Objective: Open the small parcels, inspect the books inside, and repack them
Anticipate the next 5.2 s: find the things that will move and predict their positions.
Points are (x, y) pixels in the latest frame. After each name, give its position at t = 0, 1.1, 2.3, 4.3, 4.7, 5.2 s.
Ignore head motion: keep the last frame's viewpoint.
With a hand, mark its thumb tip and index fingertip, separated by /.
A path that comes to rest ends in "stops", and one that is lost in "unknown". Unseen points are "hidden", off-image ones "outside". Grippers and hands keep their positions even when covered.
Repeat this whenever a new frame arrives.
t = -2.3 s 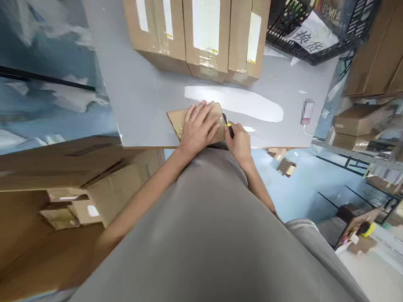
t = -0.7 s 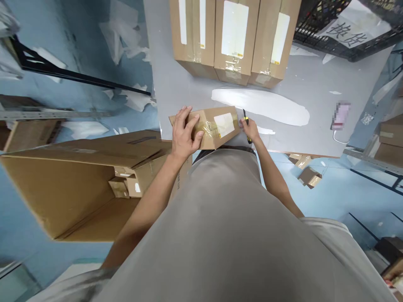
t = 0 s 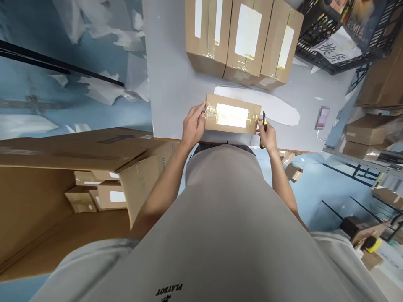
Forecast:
small cardboard parcel: (232, 115) (227, 111) (227, 115) (224, 117) (220, 111) (234, 114)
black and yellow utility knife: (264, 128) (216, 117) (254, 121) (256, 123) (252, 128) (260, 119)
left hand: (204, 114)/(208, 101) (208, 121)/(211, 106) (208, 120)/(210, 105) (205, 106)/(201, 103) (184, 103)/(183, 101) (214, 108)/(212, 106)
right hand: (259, 118)/(256, 122) (211, 119)/(215, 117) (243, 120)/(241, 120) (256, 123)/(248, 123) (256, 119)/(246, 118) (260, 118)/(254, 122)

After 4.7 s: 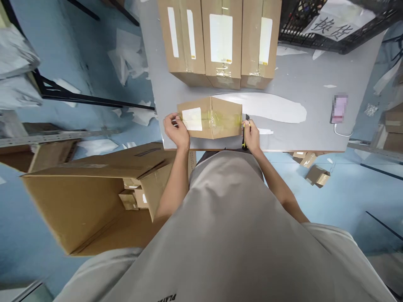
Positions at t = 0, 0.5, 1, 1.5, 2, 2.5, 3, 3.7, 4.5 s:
small cardboard parcel: (210, 117) (222, 119) (217, 120) (215, 119) (217, 122) (217, 122) (216, 121) stops
black and yellow utility knife: (246, 130) (245, 120) (227, 129) (203, 130) (201, 132) (203, 134) (206, 141) (249, 123) (244, 122)
left hand: (177, 116)/(178, 114) (205, 116)/(206, 114) (198, 113)/(202, 107) (198, 113)/(202, 108) (202, 114)/(205, 111) (201, 113)/(204, 110) (195, 106)/(201, 106) (239, 121)/(239, 121) (239, 121)/(239, 120)
right hand: (246, 121)/(239, 121) (242, 120)/(242, 124) (217, 130)/(222, 130) (199, 132)/(203, 138) (198, 135)/(205, 137) (200, 138)/(208, 140) (205, 146)/(212, 147) (246, 123)/(244, 125) (242, 124)/(241, 124)

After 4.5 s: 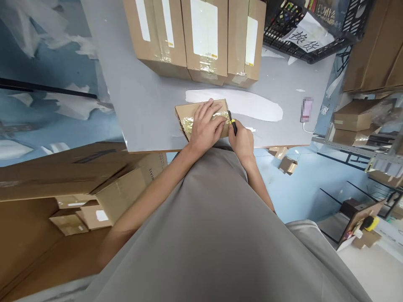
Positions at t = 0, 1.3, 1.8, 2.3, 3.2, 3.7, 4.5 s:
small cardboard parcel: (201, 120) (205, 120) (204, 121) (206, 119) (204, 122) (207, 122) (208, 124)
black and yellow utility knife: (233, 123) (231, 129) (230, 126) (232, 127) (233, 128) (234, 124) (254, 129)
left hand: (230, 123)/(228, 122) (226, 124)/(230, 122) (226, 126)/(230, 124) (227, 124)/(230, 123) (226, 127)/(231, 124) (228, 129)/(231, 125) (222, 129)/(222, 125)
right hand: (231, 126)/(229, 125) (232, 130)/(234, 129) (231, 129)/(233, 127) (233, 130)/(234, 130) (232, 131)/(233, 125) (236, 128)/(235, 129) (249, 128)/(247, 128)

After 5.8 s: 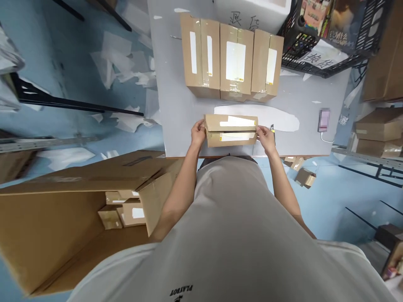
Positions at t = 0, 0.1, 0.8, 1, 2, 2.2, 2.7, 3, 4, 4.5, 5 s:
small cardboard parcel: (231, 131) (231, 131) (226, 128) (229, 128) (233, 132) (236, 132) (232, 135) (235, 135) (240, 136) (258, 146) (258, 146)
small pink book with yellow back: hidden hidden hidden hidden hidden hidden hidden hidden hidden (233, 137) (248, 140)
white wrapping sheet: hidden hidden (230, 126) (230, 126) (230, 126) (230, 126) (237, 130) (229, 128) (226, 133) (213, 135) (224, 136)

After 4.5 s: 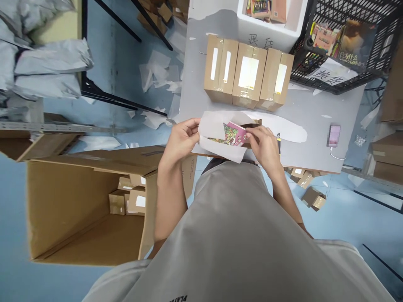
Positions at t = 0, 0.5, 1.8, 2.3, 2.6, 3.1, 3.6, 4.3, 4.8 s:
small cardboard parcel: (246, 134) (246, 134) (224, 130) (229, 135) stops
small pink book with yellow back: (234, 134) (248, 138) (248, 131) (247, 124) (246, 120) (241, 122) (235, 130) (225, 129) (246, 136)
white wrapping sheet: (219, 134) (228, 136) (231, 134) hidden hidden hidden hidden hidden (232, 137)
left hand: (212, 131)/(207, 127) (217, 126)/(213, 125) (226, 132)/(228, 130) (228, 128)/(225, 128) (222, 125)/(222, 127) (215, 126)/(218, 127) (212, 135)/(216, 127) (215, 133)/(210, 114) (237, 146)/(234, 143)
right hand: (247, 134)/(241, 132) (247, 137)/(246, 138) (257, 137)/(263, 139) (253, 133)/(259, 136) (252, 130)/(258, 133) (244, 134)/(252, 137) (234, 141)/(243, 142) (238, 140)/(237, 138) (256, 145)/(255, 141)

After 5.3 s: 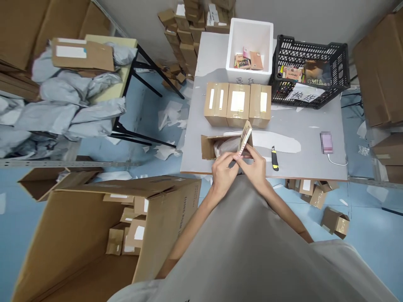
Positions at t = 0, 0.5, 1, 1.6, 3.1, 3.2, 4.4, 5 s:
small pink book with yellow back: (244, 138) (242, 145) (243, 141) (247, 145) (249, 145) (249, 146) (245, 144) (241, 141)
left hand: (241, 156)/(242, 156) (234, 148)/(232, 147) (238, 147)/(237, 145) (247, 155)/(242, 144) (238, 149)/(237, 148) (238, 151)/(237, 152) (235, 147)/(235, 146) (241, 151)/(241, 147)
right hand: (235, 154)/(239, 144) (251, 148)/(250, 145) (255, 147)/(254, 139) (253, 148)/(249, 151) (256, 146)/(250, 147) (255, 146)/(249, 147) (253, 145)/(248, 145) (241, 153)/(240, 145)

